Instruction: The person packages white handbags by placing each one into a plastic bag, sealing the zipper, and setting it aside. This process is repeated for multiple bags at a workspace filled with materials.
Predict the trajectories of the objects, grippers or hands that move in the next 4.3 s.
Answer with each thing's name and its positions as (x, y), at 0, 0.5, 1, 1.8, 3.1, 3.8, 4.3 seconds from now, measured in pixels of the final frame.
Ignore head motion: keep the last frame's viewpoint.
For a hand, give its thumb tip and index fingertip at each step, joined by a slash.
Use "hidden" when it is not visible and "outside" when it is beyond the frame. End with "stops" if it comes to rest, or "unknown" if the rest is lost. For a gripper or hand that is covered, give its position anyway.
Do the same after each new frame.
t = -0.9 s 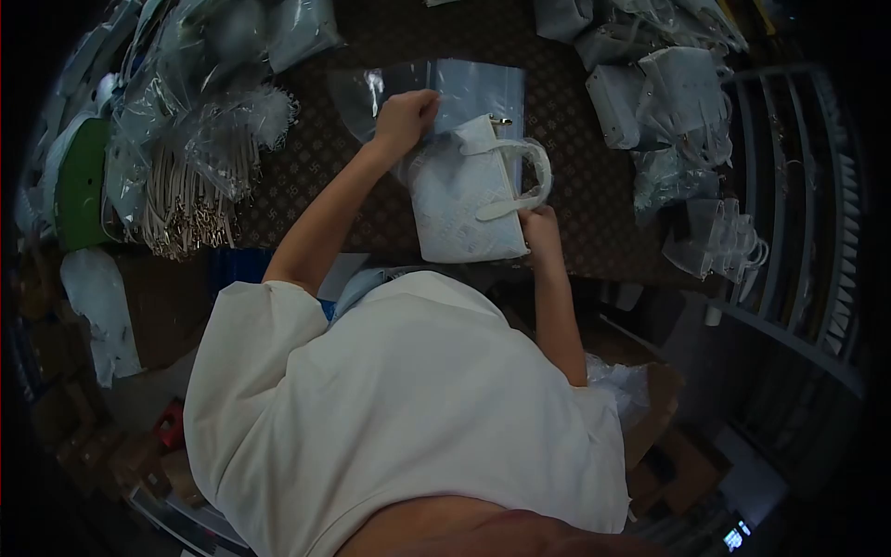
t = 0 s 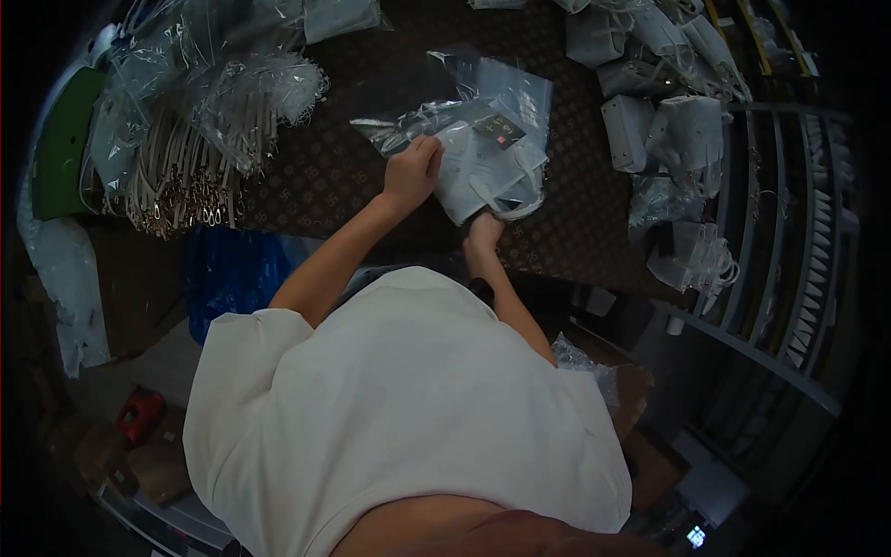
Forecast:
white handbag: (484, 167) (464, 157) (459, 166) (489, 179) (495, 184) (476, 179) (467, 180)
clear zip bag with dark label: (443, 136) (462, 120) (454, 131) (486, 178) (492, 175) (474, 174) (468, 176)
left hand: (440, 151)/(438, 150) (394, 169)/(395, 155) (388, 185)/(391, 177) (379, 193)/(384, 200) (362, 189)/(370, 182) (559, 192)/(563, 179) (536, 182)/(538, 177)
right hand: (484, 201)/(486, 195) (532, 167)/(533, 160) (518, 171)/(518, 166) (568, 151)/(562, 147) (581, 178)/(586, 173) (577, 183)/(579, 181) (579, 181)/(583, 181)

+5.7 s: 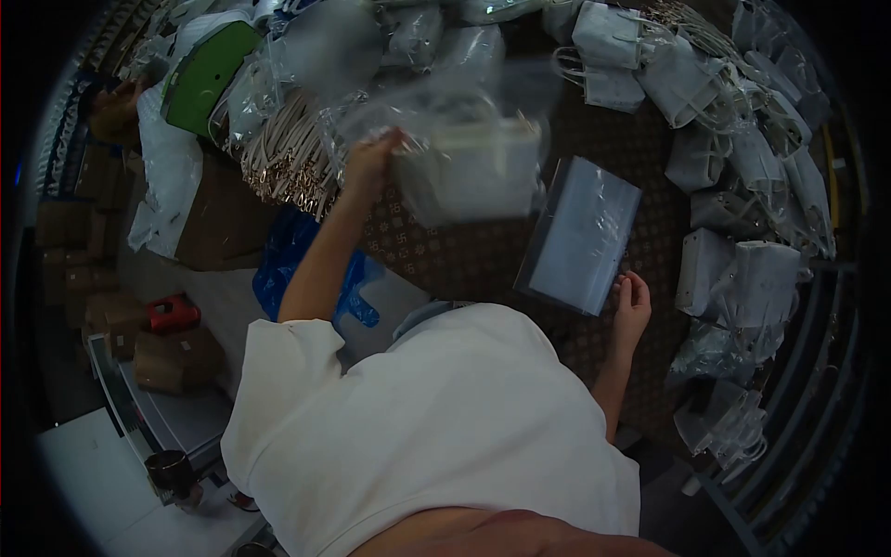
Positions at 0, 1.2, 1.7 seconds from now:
clear plastic zip bag: (583, 234) (532, 175) (525, 211)
left hand: (396, 130)/(401, 136) (522, 187)/(527, 172) (537, 248)/(542, 221)
right hand: (628, 280)/(626, 274) (515, 228)/(529, 203) (570, 253)/(564, 259)

